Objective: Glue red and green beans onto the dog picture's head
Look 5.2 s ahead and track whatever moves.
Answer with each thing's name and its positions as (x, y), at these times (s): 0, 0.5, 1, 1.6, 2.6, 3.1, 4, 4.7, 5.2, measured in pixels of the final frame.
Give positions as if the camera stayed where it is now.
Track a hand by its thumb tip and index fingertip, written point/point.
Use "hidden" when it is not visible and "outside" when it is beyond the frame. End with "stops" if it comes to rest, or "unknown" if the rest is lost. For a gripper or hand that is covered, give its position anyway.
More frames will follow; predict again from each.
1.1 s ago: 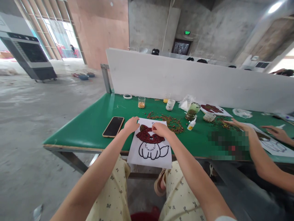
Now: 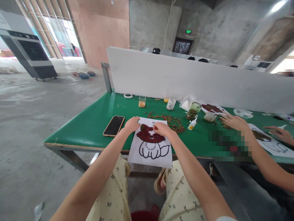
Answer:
left hand: (139, 124)/(139, 120) (138, 124)/(139, 120) (138, 124)/(139, 120) (138, 124)/(139, 121) (143, 125)/(143, 122) (153, 129)/(153, 126) (152, 129)/(153, 127) (151, 125)/(152, 122) (138, 121)/(139, 119)
right hand: (155, 130)/(155, 132) (156, 131)/(156, 132) (156, 131)/(156, 132) (155, 130)/(155, 132) (158, 128)/(158, 129) (162, 129)/(161, 130) (161, 130)/(160, 132) (162, 130)/(161, 131) (177, 125)/(175, 124)

